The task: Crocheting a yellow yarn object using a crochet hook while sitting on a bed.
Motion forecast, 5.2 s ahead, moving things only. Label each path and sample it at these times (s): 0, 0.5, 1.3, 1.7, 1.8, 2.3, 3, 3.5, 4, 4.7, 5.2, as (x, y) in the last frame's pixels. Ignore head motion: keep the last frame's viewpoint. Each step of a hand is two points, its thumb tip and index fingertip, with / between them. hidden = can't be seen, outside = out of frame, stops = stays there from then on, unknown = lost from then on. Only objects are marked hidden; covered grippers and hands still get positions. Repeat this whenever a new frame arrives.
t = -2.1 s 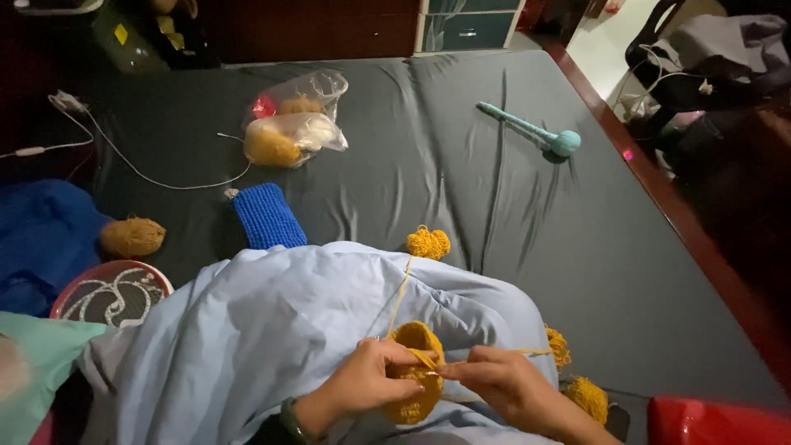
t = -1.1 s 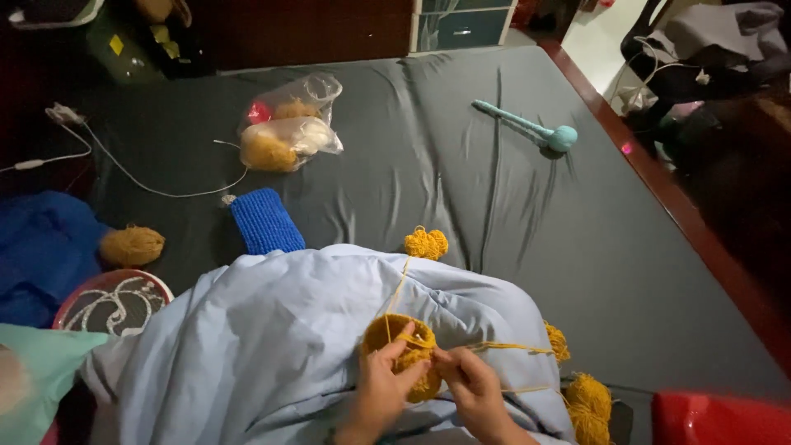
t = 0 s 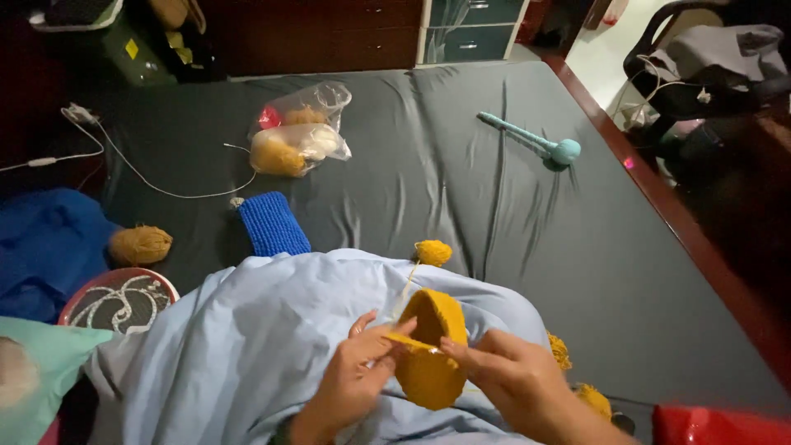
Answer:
yellow crocheted pouch: (431, 350) (401, 378) (426, 369) (431, 394) (432, 399) (429, 418) (439, 412) (410, 358) (408, 334) (419, 373) (412, 359)
metal crochet hook: (436, 351) (396, 366) (443, 354) (441, 363) (443, 366) (457, 381) (442, 377) (458, 371) (455, 364) (444, 365) (435, 366)
left hand: (402, 355)/(417, 332) (358, 336)/(372, 304) (436, 385)/(393, 317) (439, 385)/(396, 305) (435, 387)/(404, 304) (428, 405)/(445, 322) (443, 404)/(447, 380) (422, 386)/(436, 335) (428, 377)/(438, 333) (420, 366)/(416, 350) (428, 373)/(435, 335)
right hand: (471, 365)/(445, 345) (452, 362)/(412, 358) (454, 370)/(445, 364) (458, 374)/(453, 365) (459, 376)/(454, 366) (474, 382)/(470, 377) (467, 386)/(445, 372) (481, 386)/(447, 375) (474, 386)/(444, 366) (456, 377)/(434, 355) (462, 382)/(438, 368)

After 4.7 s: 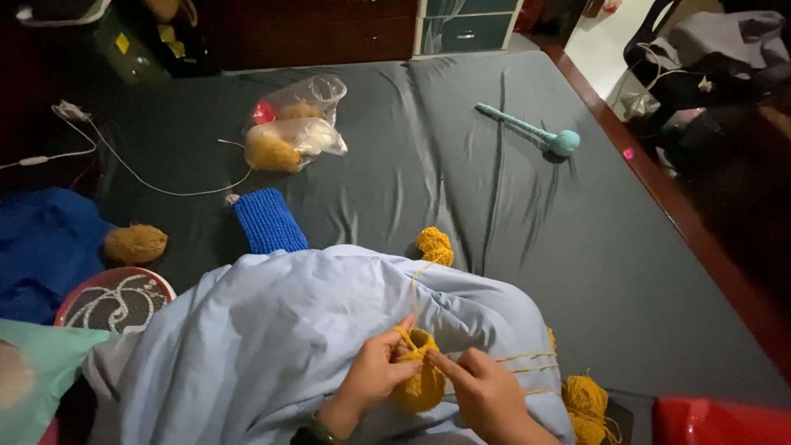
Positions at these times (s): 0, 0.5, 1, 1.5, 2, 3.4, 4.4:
yellow crocheted pouch: (418, 372) (410, 358) (411, 343) (421, 389) (427, 396) (399, 352) (414, 377)
metal crochet hook: (442, 364) (434, 365) (442, 366) (451, 367) (463, 385) hidden (443, 370)
left hand: (419, 365)/(414, 349) (427, 372)/(433, 334) (438, 374)/(429, 329) (423, 389)/(440, 359) (421, 410)/(428, 396) (421, 374)/(427, 337) (423, 380)/(420, 338)
right hand: (455, 375)/(432, 354) (461, 381)/(436, 367) (453, 372)/(455, 368) (468, 372)/(458, 365) (490, 386)/(480, 387) (471, 384)/(440, 366) (456, 383)/(452, 372)

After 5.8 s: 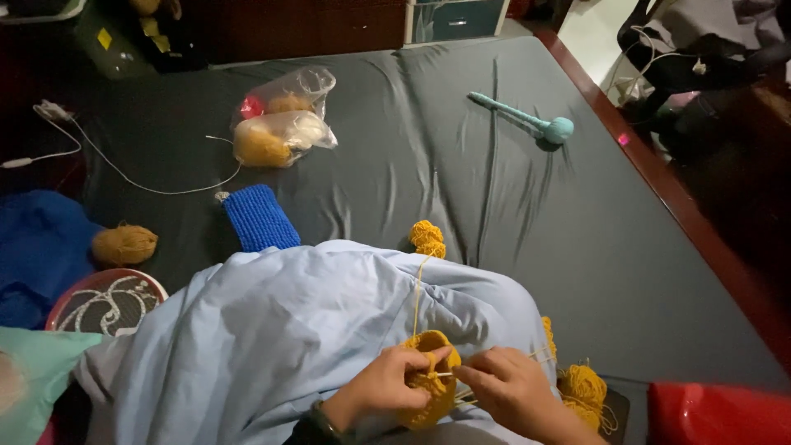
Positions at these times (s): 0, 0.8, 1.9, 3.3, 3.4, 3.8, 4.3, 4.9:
yellow crocheted pouch: (428, 381) (438, 378) (422, 359) (433, 368) (430, 364) (462, 293) (537, 315) (461, 380)
metal crochet hook: (445, 373) (464, 395) (435, 360) (446, 365) (444, 358) (467, 312) (554, 328) (464, 362)
small yellow yarn ball: (426, 239) (426, 239) (426, 239) (412, 244) (412, 244) (410, 245) (390, 245) (379, 214)
yellow yarn ball: (548, 335) (548, 335) (548, 335) (548, 335) (548, 335) (567, 366) (591, 404) (551, 389)
yellow yarn ball: (582, 392) (582, 392) (582, 392) (582, 392) (582, 392) (582, 392) (603, 434) (593, 405)
left hand: (421, 395)/(423, 387) (423, 415)/(470, 388) (419, 396)/(435, 383) (370, 342)/(372, 346) (368, 341)/(376, 333) (379, 359)/(389, 341) (353, 345)/(361, 344) (288, 358)/(295, 358)
right hand: (469, 373)/(456, 369) (473, 397)/(469, 390) (442, 365)/(455, 367) (451, 379)/(458, 382) (452, 371)/(461, 371) (475, 321)/(477, 317) (557, 340)/(568, 344) (472, 375)/(476, 370)

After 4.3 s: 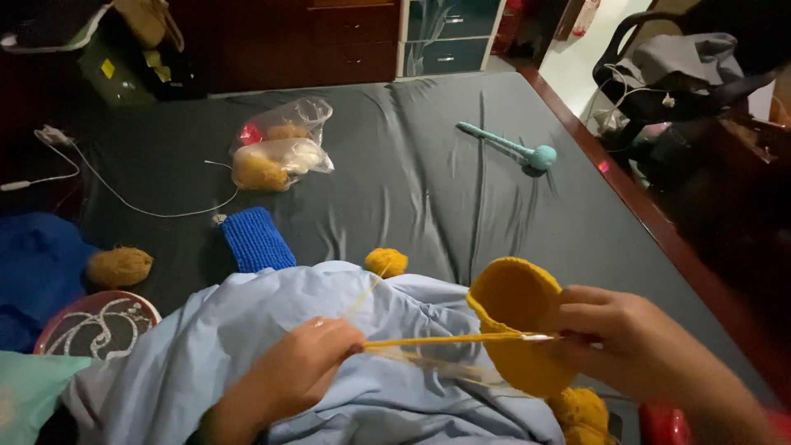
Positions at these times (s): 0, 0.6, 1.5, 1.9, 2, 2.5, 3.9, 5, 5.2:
yellow crocheted pouch: (524, 326) (455, 389) (420, 394) (422, 365) (425, 357) (416, 408) (413, 409) (420, 402) (420, 396)
metal crochet hook: (540, 337) (457, 371) (421, 376) (441, 367) (437, 371) (433, 382) (449, 401) hidden hidden
small yellow yarn ball: (386, 262) (375, 234) (386, 213) stops
yellow yarn ball: (577, 410) (542, 402) (571, 392) stops
yellow yarn ball: (588, 436) (581, 416) (583, 423) stops
left hand: (351, 358)/(358, 358) (283, 377)/(290, 377) (394, 361)/(404, 343) (397, 388)/(414, 381) (403, 384)/(412, 366) (427, 397)/(412, 360) (406, 416)/(436, 387) (428, 418)/(417, 412) (417, 393)/(410, 389)
right hand: (543, 349)/(553, 353) (465, 383)/(469, 379) (446, 382)/(440, 373) (445, 373)/(449, 377) (443, 377)/(444, 378) (446, 392)/(452, 390) (463, 411)/(470, 409) (428, 402)/(438, 381) (429, 404)/(444, 387)

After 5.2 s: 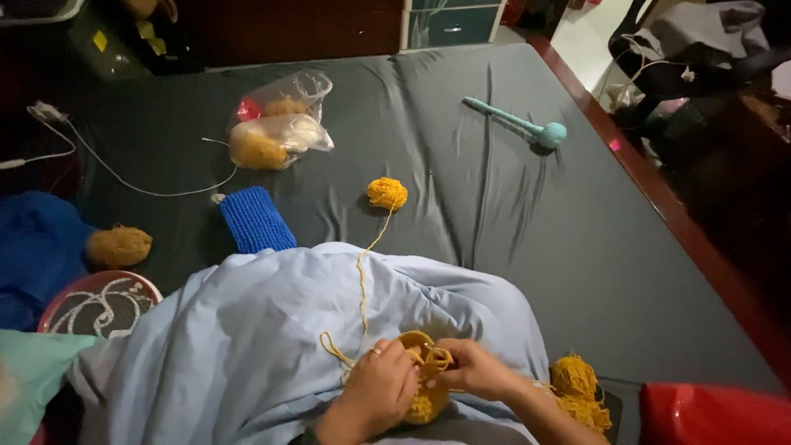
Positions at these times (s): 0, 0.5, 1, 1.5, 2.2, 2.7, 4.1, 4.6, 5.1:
yellow crocheted pouch: (420, 378) (414, 386) (418, 389) (412, 371) (417, 382) (419, 378) (414, 380) (412, 366) (408, 350)
metal crochet hook: hidden (429, 372) (425, 375) (420, 365) (424, 351) (430, 341) (439, 362) hidden hidden
left hand: (417, 376)/(410, 371) (367, 345)/(362, 360) (418, 375)/(430, 346) (371, 370)/(385, 364) (431, 375)/(433, 340) (409, 376)/(431, 344) (417, 378)/(432, 360) (425, 373)/(432, 358) (429, 370)/(432, 355)
right hand: (429, 386)/(444, 370) (434, 396)/(448, 386) (441, 393)/(447, 383) (432, 371)/(422, 359) (437, 363)/(424, 353) (445, 353)/(433, 346) (463, 366)/(437, 366) (466, 382)/(436, 362) (456, 380)/(437, 359)

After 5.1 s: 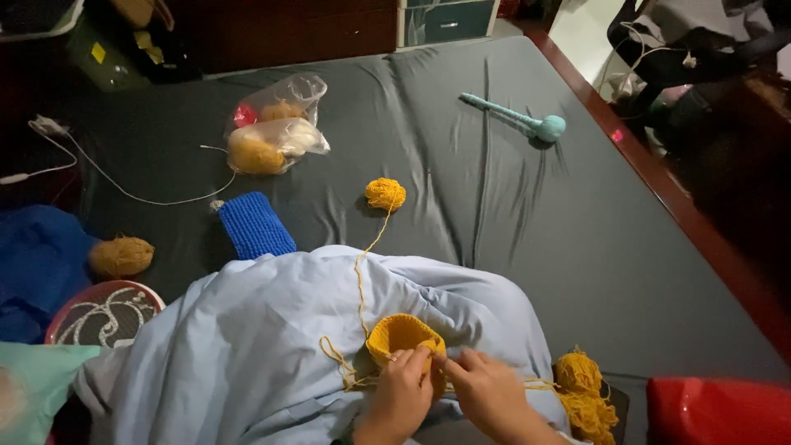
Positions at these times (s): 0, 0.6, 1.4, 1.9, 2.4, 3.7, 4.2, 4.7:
yellow crocheted pouch: (407, 351) (407, 357) (412, 362) (416, 374) (419, 368) (419, 386) (411, 390) (413, 393)
left hand: (428, 370)/(431, 355) (431, 367)/(433, 342) (435, 365)/(443, 349) (423, 388)/(416, 382) (429, 377)/(439, 354) (432, 376)/(417, 358) (417, 392)/(431, 378) (427, 397)/(441, 387)
right hand: (456, 379)/(437, 359) (448, 368)/(442, 360) (476, 382)/(447, 361) (463, 380)/(438, 358) (456, 373)/(436, 360) (448, 373)/(449, 370) (466, 375)/(456, 372) (456, 385)/(451, 372)

